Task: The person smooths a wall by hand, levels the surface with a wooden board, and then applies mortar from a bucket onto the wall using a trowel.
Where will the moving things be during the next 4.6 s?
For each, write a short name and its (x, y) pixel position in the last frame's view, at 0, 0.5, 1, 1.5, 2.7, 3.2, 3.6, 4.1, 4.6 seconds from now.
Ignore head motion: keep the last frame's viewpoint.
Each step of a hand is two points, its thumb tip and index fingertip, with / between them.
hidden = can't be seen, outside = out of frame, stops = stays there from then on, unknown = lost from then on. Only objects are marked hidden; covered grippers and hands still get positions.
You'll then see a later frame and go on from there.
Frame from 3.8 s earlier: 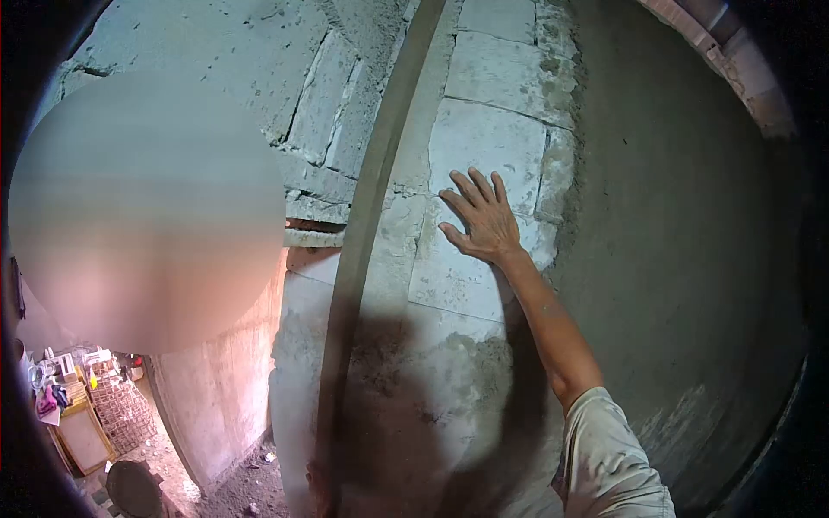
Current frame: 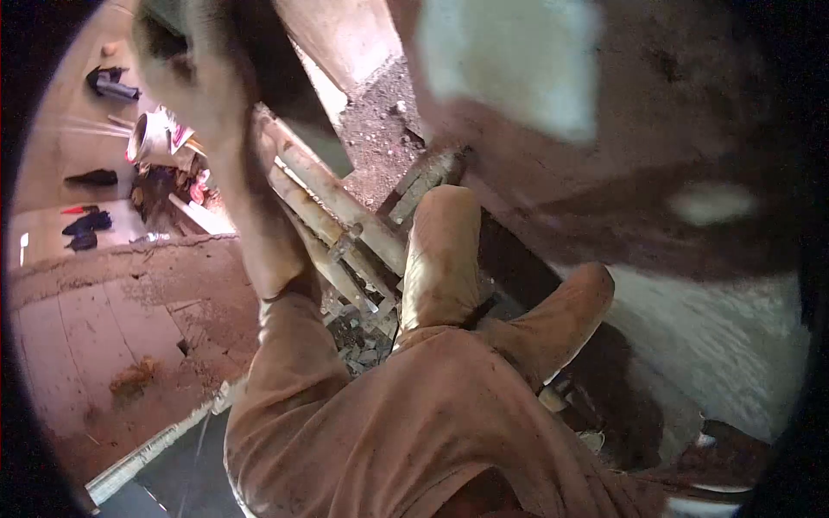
long wooden board: hidden (86, 299) (154, 181) (243, 138) (274, 312) stops

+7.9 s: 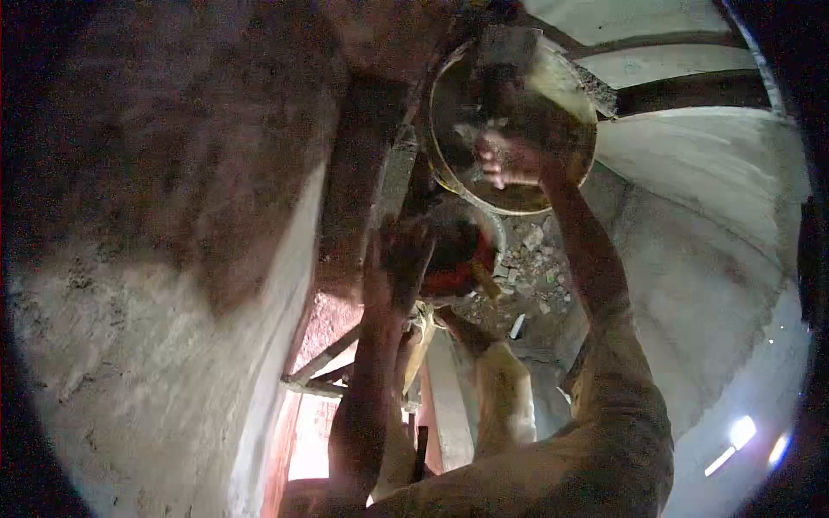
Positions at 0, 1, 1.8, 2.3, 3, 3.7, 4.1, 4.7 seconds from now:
pointed trowel with wooden handle: (481, 272) (484, 252) (441, 270) (470, 251) (469, 255) (432, 277) (473, 246) (473, 277)
left hand: (372, 235)/(394, 214) (363, 274)/(367, 269) (396, 272)/(392, 261) (395, 276)/(388, 263) (396, 271)/(388, 263) (403, 282)/(392, 269) stops
right hand: (496, 149)/(489, 140) (480, 265)/(482, 250) (437, 295)/(440, 286) (475, 248)/(472, 233) (467, 278)/(469, 269) (435, 285)/(434, 289) (472, 268)/(468, 263) (481, 299)/(484, 283)

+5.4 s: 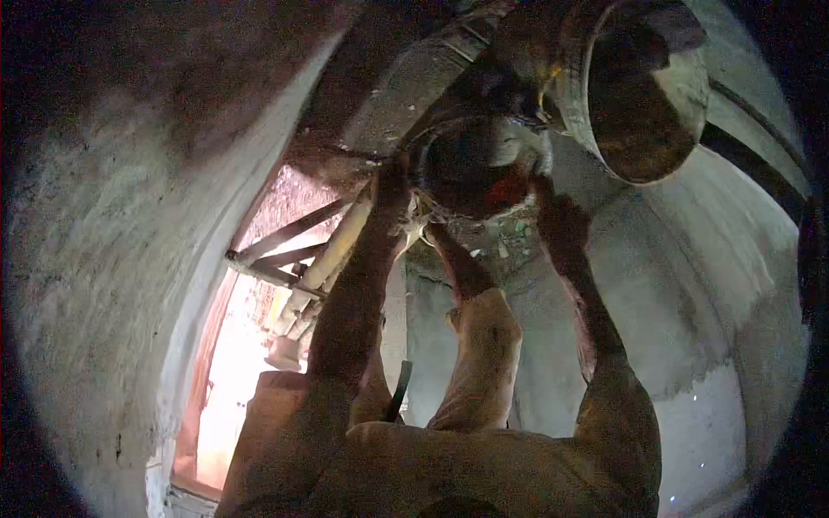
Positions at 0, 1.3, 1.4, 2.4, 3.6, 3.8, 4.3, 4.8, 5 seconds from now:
pointed trowel with wooden handle: (530, 175) (451, 189) (492, 172) (470, 171) (450, 186) (465, 182) (498, 178) (482, 187) (520, 187)
left hand: (410, 172)/(403, 151) (413, 166)/(405, 150) (410, 175)/(400, 156) (416, 176)/(408, 155) (426, 166)/(412, 144) (421, 175)/(408, 152) (421, 170)/(411, 150) (404, 174)/(400, 156) (414, 176)/(409, 159)
right hand: (538, 196)/(534, 179) (460, 201)/(459, 203) (485, 194)/(483, 189) (463, 183)/(473, 182) (464, 197)/(462, 210) (479, 186)/(470, 191) (513, 193)/(517, 174) (482, 222)/(484, 199) (500, 214)/(507, 190)

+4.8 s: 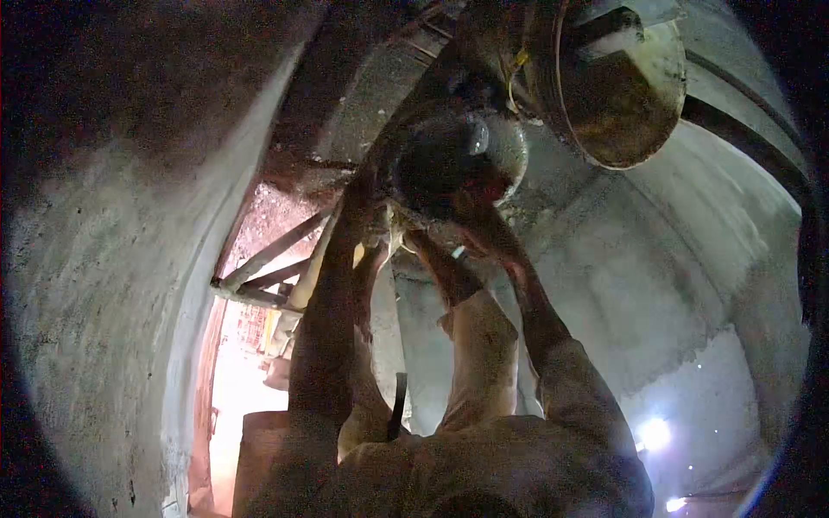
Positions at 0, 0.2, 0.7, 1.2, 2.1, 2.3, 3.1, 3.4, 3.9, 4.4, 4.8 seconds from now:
small dark red mortar bucket: (460, 163) (455, 163) (449, 168) (454, 161) (283, 404) (278, 503) (599, 131) (593, 152) (650, 152) (748, 193) (743, 163)
pointed trowel with wooden handle: (456, 188) (496, 183) (511, 205) (513, 149) (411, 332) (412, 477) (700, 177) (741, 242) (623, 148) (772, 154) (659, 219)
left hand: (375, 183)/(368, 165) (386, 184)/(380, 167) (402, 203)/(389, 188) (403, 204)/(386, 187) (269, 455)/(253, 431) outside/(248, 507) (476, 131)/(427, 93) (457, 115)/(397, 64) (534, 132)/(488, 63) (662, 133)/(546, 30) (642, 133)/(555, 51)
right hand: (460, 224)/(459, 200) (478, 214)/(482, 187) (513, 248)/(520, 222) (495, 202)/(500, 189) (420, 433)/(421, 373) outside/(427, 463) (640, 267)/(638, 232) (706, 359)/(725, 318) (625, 122)/(622, 98) (776, 217)/(776, 186) (676, 247)/(659, 227)

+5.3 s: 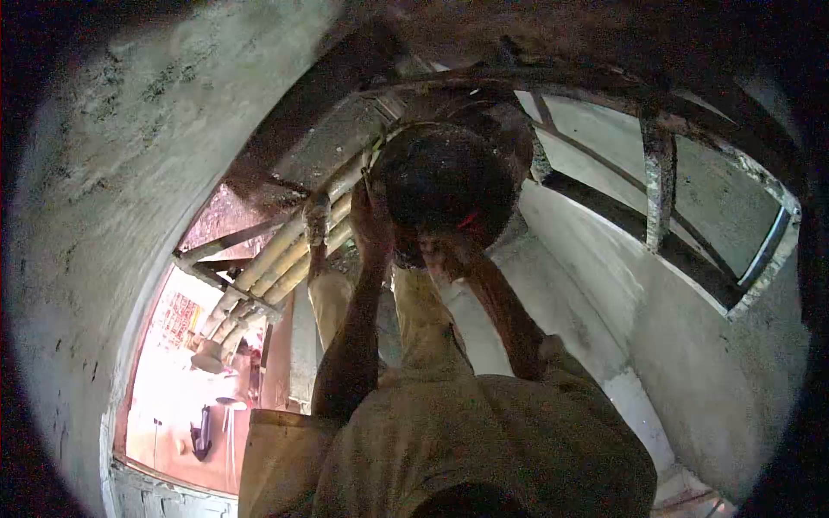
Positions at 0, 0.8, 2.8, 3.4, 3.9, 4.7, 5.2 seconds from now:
small dark red mortar bucket: (443, 189) (467, 192) (446, 190) (461, 187) (462, 186) (464, 203) (465, 190)
pointed trowel with wooden handle: (434, 220) (459, 247) (458, 215) (462, 228) (457, 223) (487, 202) (443, 245)
left hand: (377, 184)/(372, 174) (417, 184)/(405, 169) (386, 176)/(369, 159) (415, 177)/(408, 158) (417, 184)/(399, 159) (415, 178)/(396, 155) (410, 183)/(397, 161)
right hand: (424, 225)/(417, 234) (459, 252)/(461, 238) (445, 222)/(455, 196) (456, 240)/(457, 213) (447, 244)/(444, 223) (499, 223)/(504, 219) (445, 252)/(444, 251)

